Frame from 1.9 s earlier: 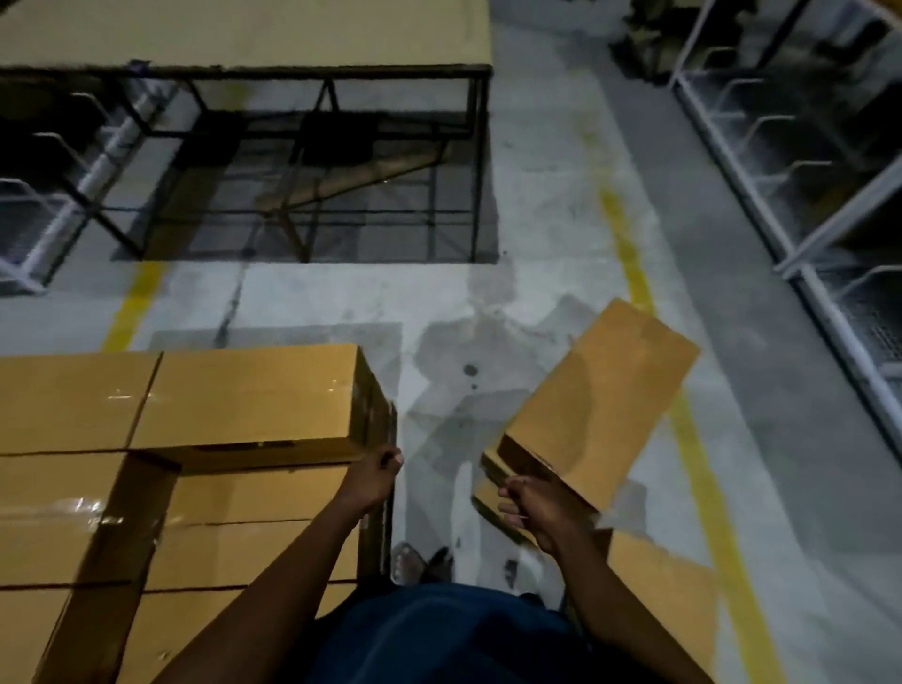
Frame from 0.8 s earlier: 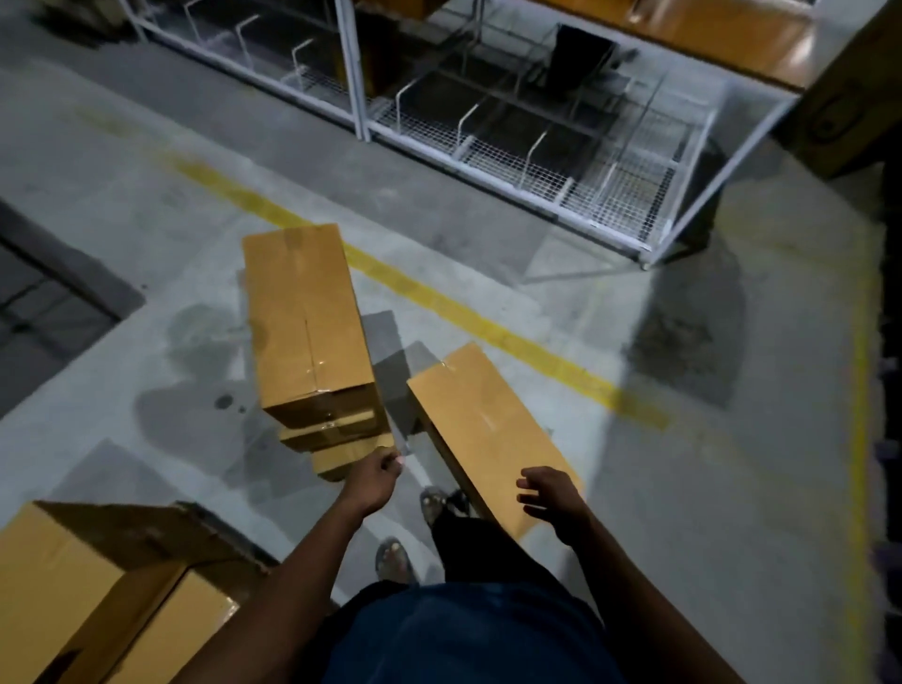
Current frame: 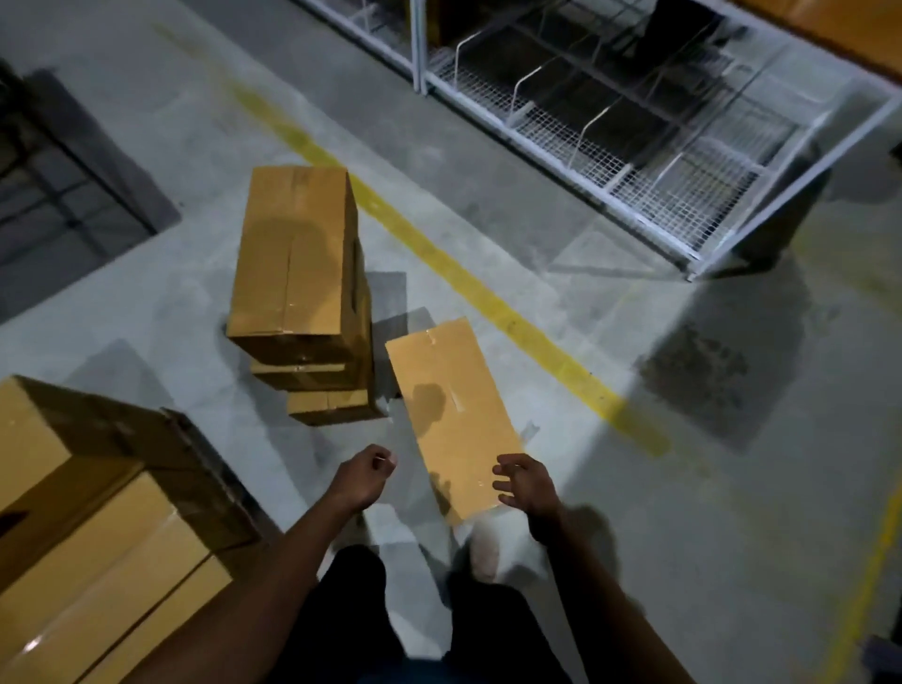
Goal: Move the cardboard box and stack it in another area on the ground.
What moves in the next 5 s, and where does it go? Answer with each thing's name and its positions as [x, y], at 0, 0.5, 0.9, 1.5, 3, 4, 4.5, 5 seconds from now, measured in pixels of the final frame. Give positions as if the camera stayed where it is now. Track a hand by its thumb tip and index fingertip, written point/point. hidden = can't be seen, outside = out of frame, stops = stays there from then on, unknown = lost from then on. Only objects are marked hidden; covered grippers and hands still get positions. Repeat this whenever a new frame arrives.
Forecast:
taped brown cardboard box: [455, 416] [455, 416] [455, 413] [467, 421] [205, 440] outside outside outside
left hand: [395, 457]/[392, 461] [442, 452]/[430, 444] [442, 429]/[410, 425] [448, 440]/[426, 425] [101, 498]/[70, 478] outside outside outside
right hand: [510, 473]/[502, 471] [509, 436]/[510, 435] [489, 421]/[506, 414] [507, 425]/[514, 423] [275, 387]/[287, 374] outside outside outside

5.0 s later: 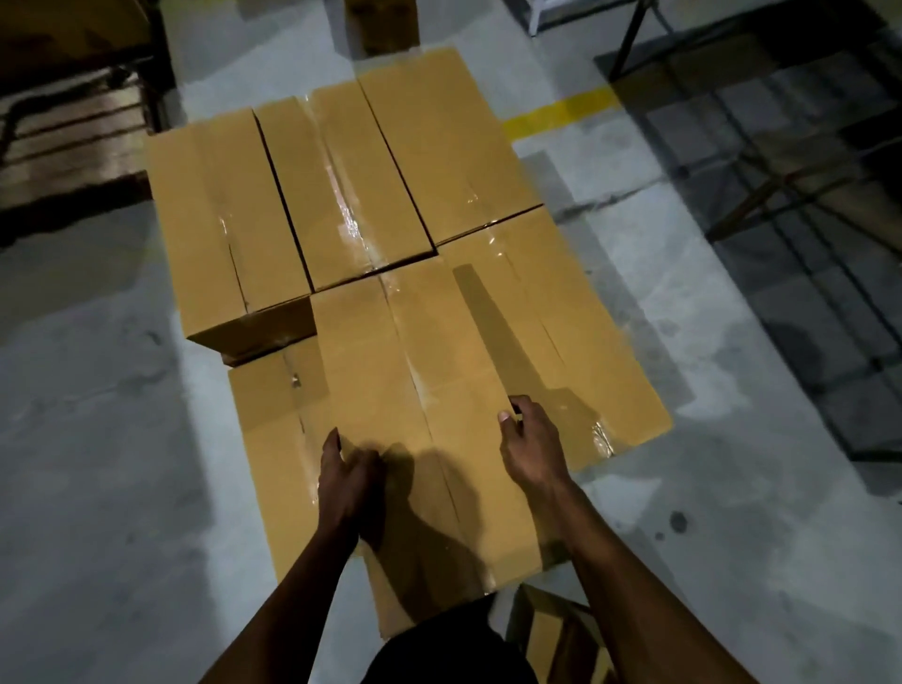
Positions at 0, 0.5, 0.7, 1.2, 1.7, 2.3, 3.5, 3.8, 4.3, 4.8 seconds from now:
taped brown cardboard box: [430, 430] [428, 404] [431, 396] [434, 393] [429, 389] [427, 385] [443, 375] stops
left hand: [377, 445]/[342, 425] [389, 431]/[371, 406] [396, 440]/[370, 418] [427, 480]/[400, 471] [417, 475]/[390, 459] [411, 502]/[379, 483] [450, 669]/[461, 644] outside outside outside
right hand: [504, 413]/[505, 400] [496, 394]/[496, 376] [507, 401]/[516, 370] [563, 477]/[540, 486] [544, 472]/[530, 471] [554, 511]/[543, 500] outside outside outside outside

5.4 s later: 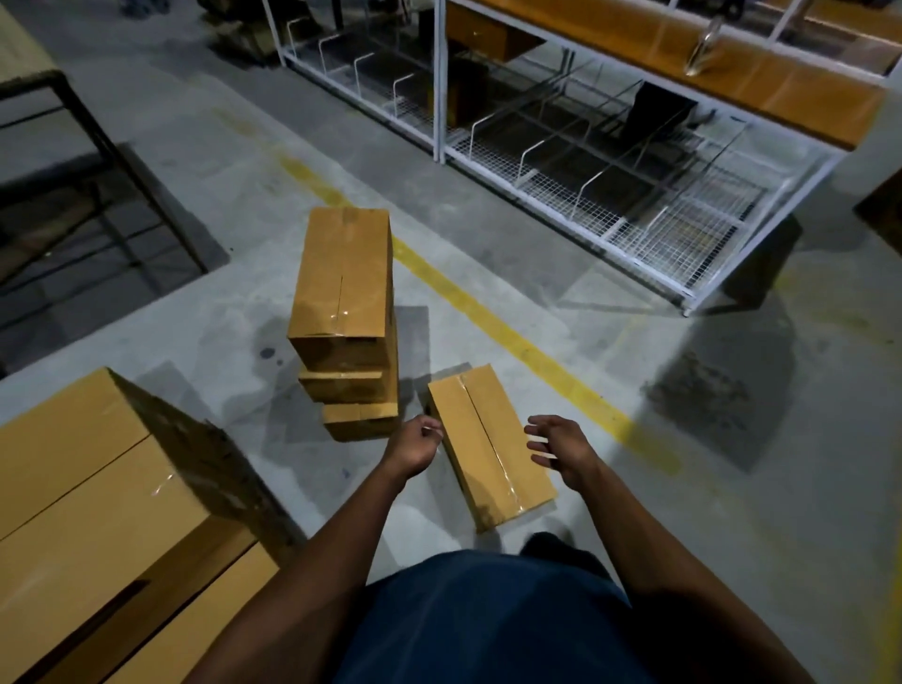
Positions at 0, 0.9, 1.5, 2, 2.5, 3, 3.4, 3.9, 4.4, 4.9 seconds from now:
taped brown cardboard box: [488, 446] [488, 446] [488, 446] [491, 442] [515, 402] [545, 348] [545, 341] [491, 344] [383, 401] [277, 580]
left hand: [440, 430]/[444, 429] [542, 421]/[535, 417] [476, 445]/[452, 441] [479, 450]/[460, 444] [496, 411]/[477, 398] [523, 360]/[492, 351] [533, 356]/[487, 358] [468, 368]/[421, 370] [348, 450]/[299, 459] outside
right hand: [546, 430]/[528, 425] [610, 391]/[601, 392] [522, 430]/[527, 423] [517, 435]/[520, 428] [561, 404]/[555, 388] [598, 320]/[591, 307] [599, 298]/[587, 285] [537, 286]/[522, 272] [418, 327]/[399, 314] [274, 480]/[248, 468]

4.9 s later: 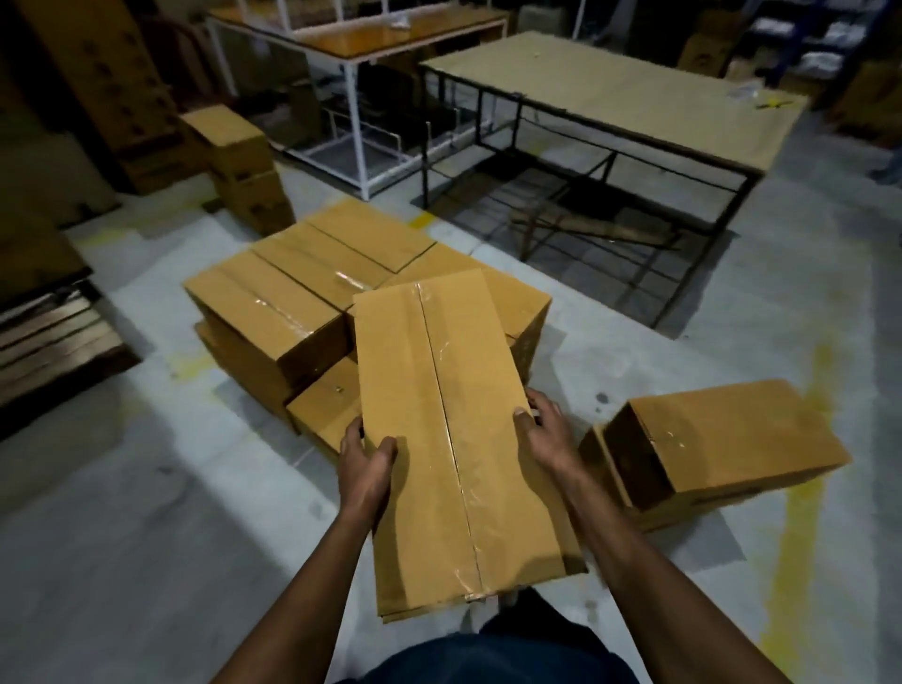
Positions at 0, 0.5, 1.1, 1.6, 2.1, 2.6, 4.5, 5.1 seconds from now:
taped brown cardboard box: [451, 437] [352, 408] [322, 360] [319, 361] [363, 364] [380, 366] [380, 383] [378, 386]
left hand: [392, 435]/[365, 416] [294, 420]/[273, 413] [272, 368]/[252, 371] [271, 365]/[253, 367] [330, 365]/[306, 377] [359, 365]/[342, 370] [394, 411]/[384, 435] [391, 417]/[375, 438]
right hand: [518, 409]/[521, 391] [403, 357]/[401, 343] [358, 315]/[357, 306] [359, 318]/[358, 310] [393, 325]/[389, 320] [407, 337]/[403, 332] [459, 407]/[444, 362] [471, 413]/[444, 386]

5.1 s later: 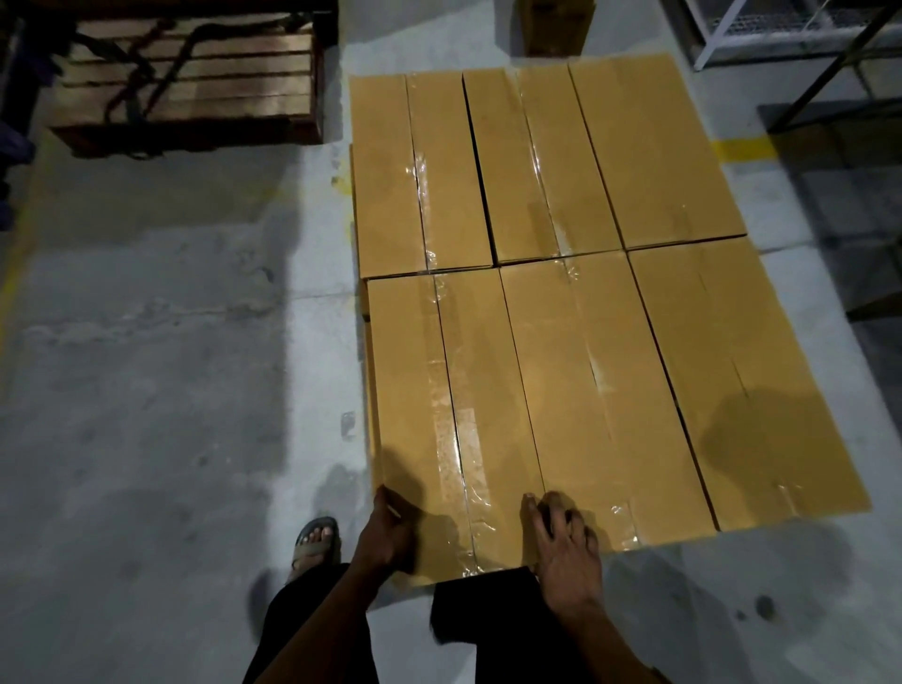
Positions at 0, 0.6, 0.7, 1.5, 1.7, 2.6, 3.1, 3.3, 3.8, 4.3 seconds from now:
left hand: [416, 507]/[390, 493] [404, 516]/[383, 475] [403, 526]/[386, 477] [415, 644]/[438, 570] outside/[449, 635] outside outside outside outside outside
right hand: [531, 600]/[535, 509] [558, 561]/[549, 503] [569, 567]/[559, 509] outside/[629, 658] outside outside outside outside outside outside

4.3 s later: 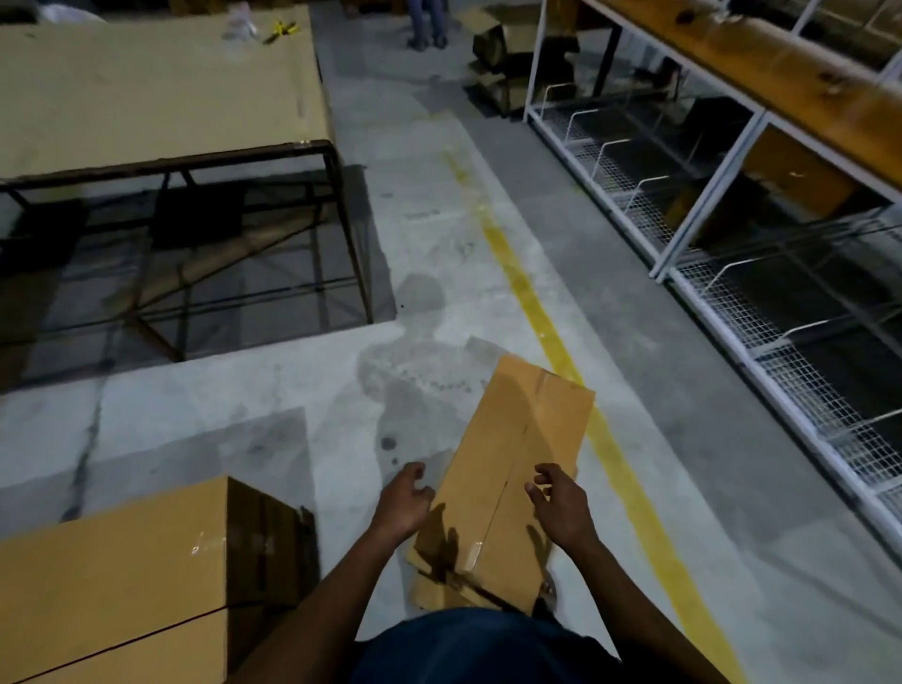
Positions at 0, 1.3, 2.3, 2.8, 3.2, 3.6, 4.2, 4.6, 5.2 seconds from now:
taped brown cardboard box: [507, 477] [508, 476] [507, 449] [495, 405] [430, 428] [357, 470] [166, 606] outside outside
left hand: [427, 489]/[423, 465] [464, 458]/[455, 448] [478, 438]/[463, 420] [476, 424]/[445, 410] [399, 482]/[366, 476] [295, 555]/[256, 554] outside outside outside
right hand: [528, 485]/[537, 471] [539, 495]/[561, 503] [567, 436]/[580, 430] [572, 372]/[571, 355] [502, 384]/[496, 359] [401, 429]/[400, 397] [162, 570]/[162, 516] outside outside

